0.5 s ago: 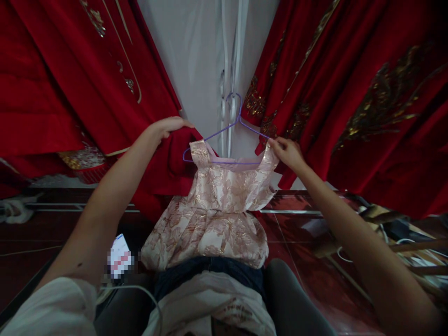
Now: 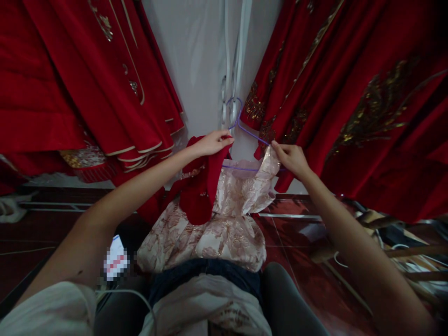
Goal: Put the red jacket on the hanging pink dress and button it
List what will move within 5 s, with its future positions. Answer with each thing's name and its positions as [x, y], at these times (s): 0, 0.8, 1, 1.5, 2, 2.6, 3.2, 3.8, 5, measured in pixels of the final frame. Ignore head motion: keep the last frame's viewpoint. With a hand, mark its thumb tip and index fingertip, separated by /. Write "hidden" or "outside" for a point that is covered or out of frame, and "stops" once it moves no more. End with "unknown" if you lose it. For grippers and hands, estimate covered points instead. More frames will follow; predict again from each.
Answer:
red jacket with floral clasps: [201, 182] [199, 173] [201, 173] [205, 172] [219, 180] [219, 184] [219, 184] [224, 182] [216, 181]
pink brocade dress: [221, 217] [210, 238] stops
left hand: [231, 138]/[229, 143] [216, 147]/[213, 148] [214, 147]/[212, 148] [214, 151]/[211, 150] [225, 167]/[226, 160] [223, 167]/[223, 163] [227, 167]/[228, 164] [225, 169]/[231, 168] [205, 173]/[202, 172]
right hand: [271, 144]/[275, 157] [237, 148]/[237, 140] [261, 148]/[260, 138] [297, 162]/[296, 154] [234, 169]/[237, 160] [231, 166]/[232, 161] [230, 165]/[231, 161] [226, 185]/[238, 162] [222, 197]/[226, 186]

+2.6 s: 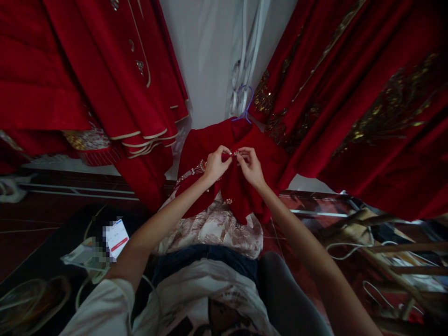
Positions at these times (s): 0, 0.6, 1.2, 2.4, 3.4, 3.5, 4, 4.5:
left hand: [230, 157]/[230, 154] [234, 158]/[235, 155] [232, 159]/[238, 159] [210, 163]/[207, 162] [206, 161]/[204, 159] [209, 164]/[206, 161] [211, 163]/[210, 160] [206, 177]/[207, 171]
right hand: [238, 157]/[240, 151] [238, 156]/[239, 152] [233, 175]/[245, 153] [229, 187]/[233, 176] [220, 169]/[224, 161] [215, 166]/[220, 159] [213, 161]/[216, 156] [226, 177]/[224, 173]

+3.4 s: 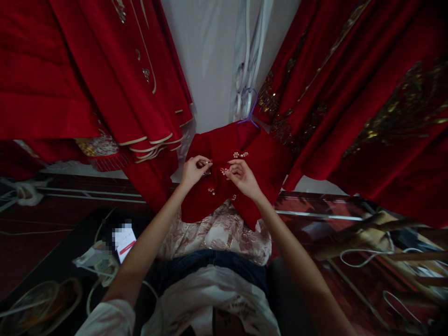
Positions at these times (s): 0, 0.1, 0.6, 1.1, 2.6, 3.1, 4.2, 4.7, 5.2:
red jacket with floral clasps: [231, 171] [230, 171] [231, 171] [231, 170] [233, 170] [234, 169] [236, 181] stops
left hand: [211, 164]/[210, 162] [214, 166]/[212, 164] [216, 166]/[215, 162] [211, 180]/[212, 174] [216, 197]/[217, 191] [216, 197]/[216, 192] [216, 210]/[217, 206] [217, 209]/[218, 205] [221, 206]/[222, 204]
right hand: [226, 172]/[230, 164] [221, 169]/[225, 161] [218, 164]/[221, 159] [232, 180]/[230, 176] [221, 192]/[221, 189] [221, 193]/[220, 189] [223, 210]/[221, 205] [226, 212]/[226, 205] [233, 210]/[232, 203]

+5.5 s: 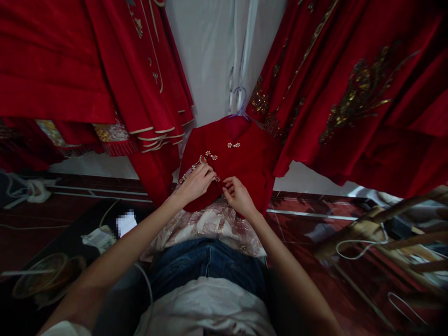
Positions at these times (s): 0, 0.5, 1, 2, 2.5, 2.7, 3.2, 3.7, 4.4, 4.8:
red jacket with floral clasps: [227, 162] [228, 161] [227, 153] [229, 147] [234, 148] [233, 147] [232, 126] [235, 123] [233, 124] [231, 126]
pink brocade dress: [210, 223] [210, 223] [210, 223] [210, 223] [210, 223] [210, 223] [210, 223] [210, 223] [210, 223] [224, 197]
left hand: [213, 179]/[215, 179] [213, 178]/[217, 178] [210, 167]/[213, 167] [223, 149]/[227, 146] [238, 143]/[237, 143] [237, 142]/[235, 142] [217, 140]/[215, 142] [216, 133]/[216, 134] [202, 135]/[204, 135] [209, 129]/[207, 136]
right hand: [226, 190]/[224, 183] [226, 189]/[223, 183] [224, 178]/[222, 174] [229, 168]/[226, 166] [233, 167]/[230, 167] [237, 159]/[236, 154] [239, 135]/[254, 136] [269, 131]/[270, 135] [272, 142]/[272, 142] [281, 136]/[279, 135]

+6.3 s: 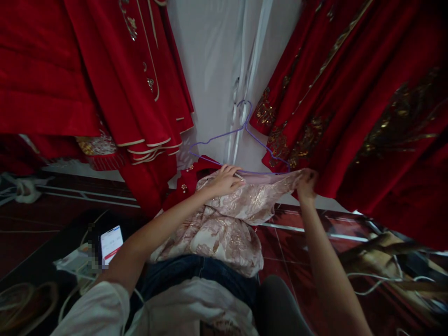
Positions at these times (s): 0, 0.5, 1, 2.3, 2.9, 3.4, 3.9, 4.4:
red jacket with floral clasps: [190, 179] [190, 179] [190, 179] [190, 179] [175, 184] [165, 168] [204, 186] [201, 174]
pink brocade dress: [224, 217] [224, 217] [220, 216] [217, 214] [219, 213] [217, 219] [222, 222] [220, 231]
left hand: [244, 186]/[242, 186] [245, 186]/[243, 186] [225, 165]/[223, 165] [195, 147]/[196, 147] [194, 171]/[196, 164] [185, 132]/[183, 139] [225, 153]/[220, 155] [221, 144]/[215, 146]

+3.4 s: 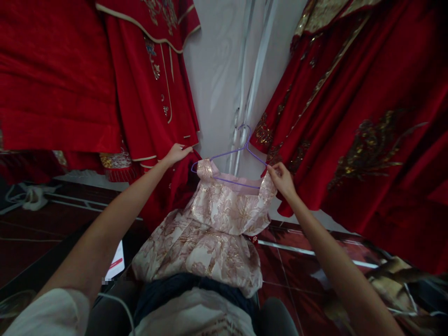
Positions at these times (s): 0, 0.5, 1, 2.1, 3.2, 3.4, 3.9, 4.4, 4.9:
red jacket with floral clasps: [176, 183] [208, 199] [206, 190] [214, 192] [229, 190] [227, 194] [233, 181] [234, 194] [230, 203]
pink brocade dress: [217, 231] [221, 234] [219, 243] stops
left hand: [192, 150]/[189, 156] [226, 169]/[222, 171] [223, 162]/[217, 164] [226, 172]/[224, 170] [227, 174]/[224, 171] [225, 170]/[222, 169] [219, 180]/[220, 174] [228, 184]/[229, 178] [229, 186]/[230, 183]
right hand: [269, 166]/[271, 171] [268, 168]/[270, 174] [236, 164]/[234, 168] [284, 169]/[280, 163] [247, 184]/[245, 181] [238, 187]/[238, 181] [253, 197]/[242, 182] [241, 195]/[237, 181] [237, 188]/[236, 179]

